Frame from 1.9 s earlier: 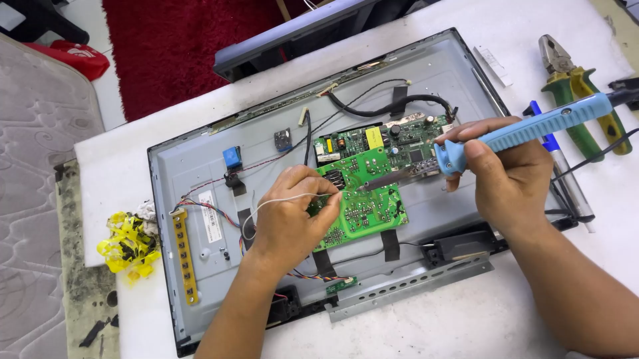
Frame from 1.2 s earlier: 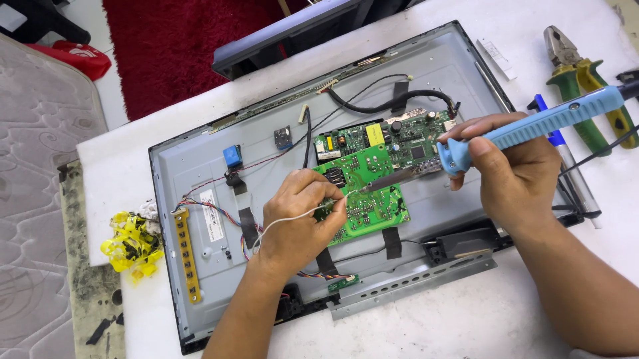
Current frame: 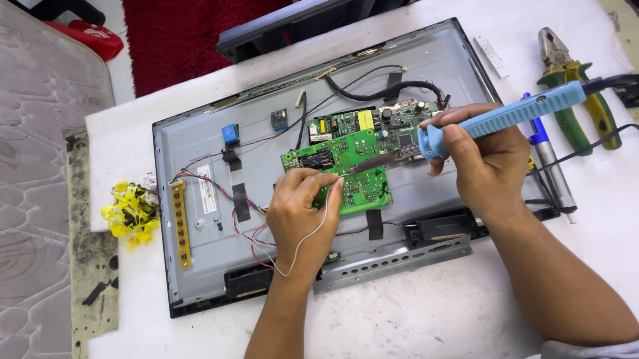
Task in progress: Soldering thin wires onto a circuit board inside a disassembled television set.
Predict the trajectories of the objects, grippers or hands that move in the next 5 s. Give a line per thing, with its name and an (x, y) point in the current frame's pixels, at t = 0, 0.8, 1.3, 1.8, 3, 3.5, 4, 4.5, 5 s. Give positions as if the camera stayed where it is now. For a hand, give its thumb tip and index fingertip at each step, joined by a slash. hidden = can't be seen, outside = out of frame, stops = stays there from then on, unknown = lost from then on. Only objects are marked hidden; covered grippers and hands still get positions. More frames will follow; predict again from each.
light blue soldering iron: (467, 128) (468, 131) (473, 128) (475, 129) (478, 133) (480, 134) (482, 135) (483, 138) (488, 140)
thin silver solder wire: (310, 235) (306, 234) (309, 237) (310, 239) (324, 242) (324, 241) (324, 234) (327, 237) (331, 240)
left hand: (337, 180)/(336, 180) (333, 185)/(331, 192) (339, 190)/(337, 197) (339, 188)/(337, 196) (342, 190)/(344, 200) (345, 189)/(345, 197) (346, 184)/(345, 190) (349, 187)/(348, 194) (356, 193)/(357, 200)
right hand: (450, 128)/(443, 125) (454, 126)/(449, 124) (462, 122)/(456, 122) (465, 121)/(459, 122) (466, 126)/(462, 124) (469, 127)/(466, 125) (471, 130)/(470, 124) (468, 132)/(469, 128) (474, 132)/(473, 130)

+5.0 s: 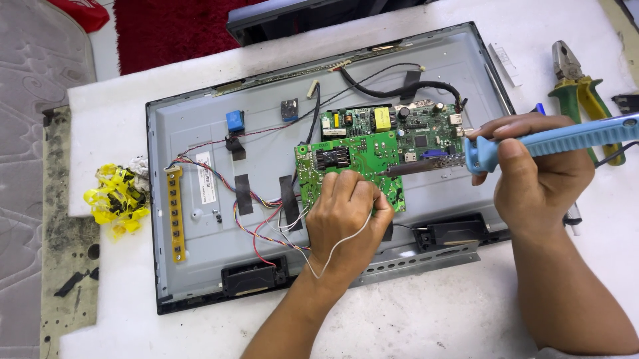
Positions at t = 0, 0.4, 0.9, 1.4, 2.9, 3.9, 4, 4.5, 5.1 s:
light blue soldering iron: (518, 148) (523, 147) (535, 144) (535, 144) (533, 160) (534, 151) (532, 151) (542, 145) (545, 149)
thin silver solder wire: (341, 240) (342, 239) (347, 237) (348, 239) (353, 235) (349, 239) (352, 237) (348, 231) (353, 233)
left hand: (370, 193)/(371, 201) (372, 192)/(373, 200) (377, 189)/(377, 196) (377, 193)/(378, 201) (374, 183)/(377, 192) (371, 186)/(373, 195) (373, 184)/(375, 194) (373, 179)/(373, 189) (380, 181)/(379, 190)
right hand: (506, 138)/(501, 136) (512, 137)/(504, 134) (526, 135)/(516, 132) (525, 135)/(514, 136) (518, 152)/(512, 149) (523, 141)/(515, 139) (520, 141)/(511, 140) (530, 134)/(521, 133) (534, 139)/(528, 134)

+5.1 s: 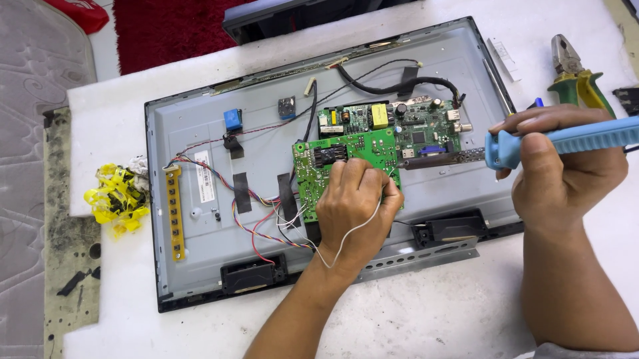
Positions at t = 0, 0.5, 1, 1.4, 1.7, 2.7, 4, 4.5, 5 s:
light blue soldering iron: (542, 144) (543, 141) (516, 148) (519, 149) (515, 149) (522, 149) (509, 153) (514, 151) (531, 146)
thin silver solder wire: (351, 230) (346, 227) (316, 242) (321, 242) (327, 242) (324, 243) (322, 241) (323, 243) (329, 243)
left hand: (378, 178)/(377, 187) (376, 181)/(374, 189) (357, 200)/(355, 204) (357, 203)/(353, 207) (362, 198)/(358, 205) (360, 200)/(358, 207) (361, 206)/(357, 209) (358, 201)/(354, 205) (361, 203)/(360, 208)
right hand: (531, 133)/(525, 128) (534, 129)/(528, 127) (507, 141)/(498, 137) (511, 138)/(503, 133) (504, 142)/(497, 136) (515, 137)/(506, 134) (498, 146)/(492, 142) (503, 142)/(495, 139) (523, 137)/(513, 132)

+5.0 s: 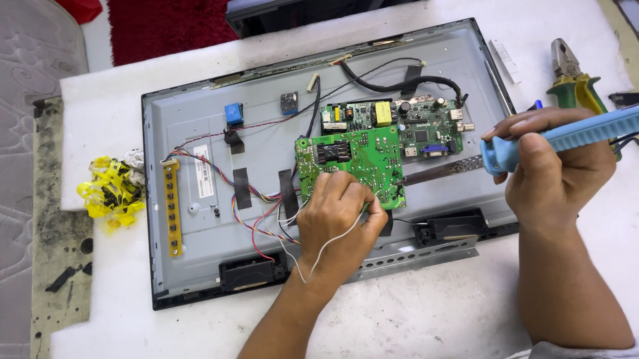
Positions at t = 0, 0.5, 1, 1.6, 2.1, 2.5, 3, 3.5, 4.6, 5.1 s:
light blue soldering iron: (537, 145) (531, 149) (533, 148) (542, 146) (542, 147) (543, 149) (526, 150) (524, 154) (507, 160) (505, 160)
thin silver solder wire: (332, 240) (338, 244) (346, 243) (336, 232) (338, 230) (337, 229) (328, 226) (289, 224) (309, 229) (311, 227)
left hand: (364, 200)/(364, 205) (377, 206)/(375, 212) (379, 198)/(379, 205) (369, 194)/(369, 197) (377, 190)/(377, 195) (376, 190)/(375, 193) (370, 191)/(368, 193) (343, 192)/(340, 195) (350, 191)/(348, 194) (348, 186)/(346, 192)
right hand: (530, 135)/(519, 131) (523, 141)/(512, 139) (524, 139)/(513, 137) (534, 137)/(524, 133) (535, 136)/(525, 133) (537, 139)/(526, 134) (516, 142)/(507, 139) (517, 146)/(505, 140) (497, 152)/(491, 145) (495, 153)/(491, 144)

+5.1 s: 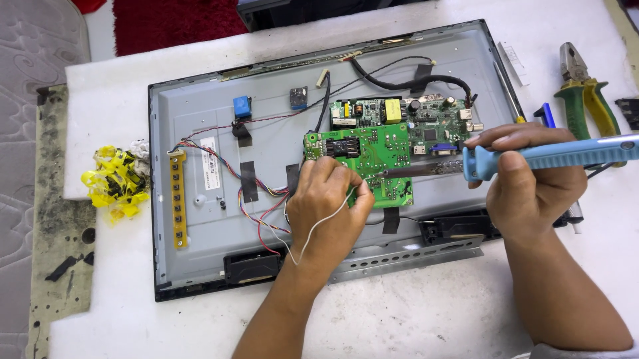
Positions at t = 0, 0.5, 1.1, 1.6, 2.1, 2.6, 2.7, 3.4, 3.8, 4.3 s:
light blue soldering iron: (518, 160) (522, 157) (520, 161) (513, 165) (518, 160) (506, 166) (503, 166) (503, 167) (501, 168) (495, 168)
thin silver solder wire: (318, 222) (305, 223) (286, 221) (290, 223) (310, 224) (305, 225) (311, 226) (299, 225) stops
left hand: (356, 183)/(354, 189) (345, 185)/(345, 189) (340, 188)/(338, 190) (340, 190)/(338, 192) (347, 180)/(346, 185) (343, 184)/(343, 187) (350, 185)/(348, 189) (339, 184)/(339, 188) (347, 189)/(345, 192) (345, 190)/(342, 193)
right hand: (509, 152)/(504, 144) (514, 150)/(509, 142) (512, 155)/(505, 146) (505, 158)/(498, 154) (512, 153)/(506, 145) (498, 161)/(492, 150) (497, 162)/(490, 153) (496, 161)/(491, 152) (493, 163)/(489, 155) (487, 164)/(480, 155)

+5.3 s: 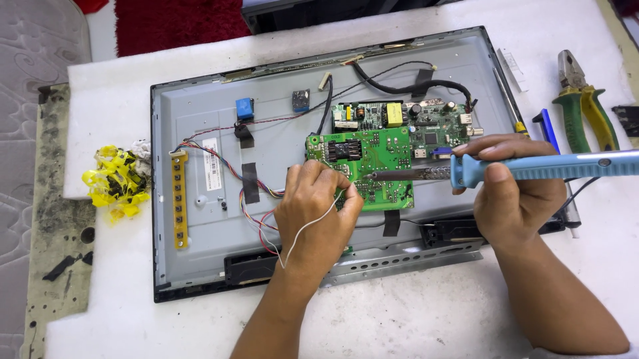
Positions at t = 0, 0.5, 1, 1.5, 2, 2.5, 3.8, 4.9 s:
light blue soldering iron: (504, 170) (501, 172) (506, 167) (502, 171) (507, 164) (508, 160) (538, 153) (521, 150)
thin silver solder wire: (306, 225) (303, 229) (308, 223) (302, 226) (312, 223) (312, 227) (326, 230) (324, 226)
left hand: (345, 188)/(344, 192) (345, 190)/(343, 193) (347, 180)/(345, 184) (339, 177)/(338, 182) (347, 177)/(345, 179) (346, 176)/(345, 181) (354, 179)/(352, 185) (360, 172)/(359, 178)
right hand: (496, 163)/(488, 155) (493, 168)/(489, 160) (498, 161)/(490, 150) (493, 167)/(486, 155) (499, 159)/(492, 148) (502, 152)/(493, 143) (537, 144)/(529, 138) (518, 143)/(509, 138)

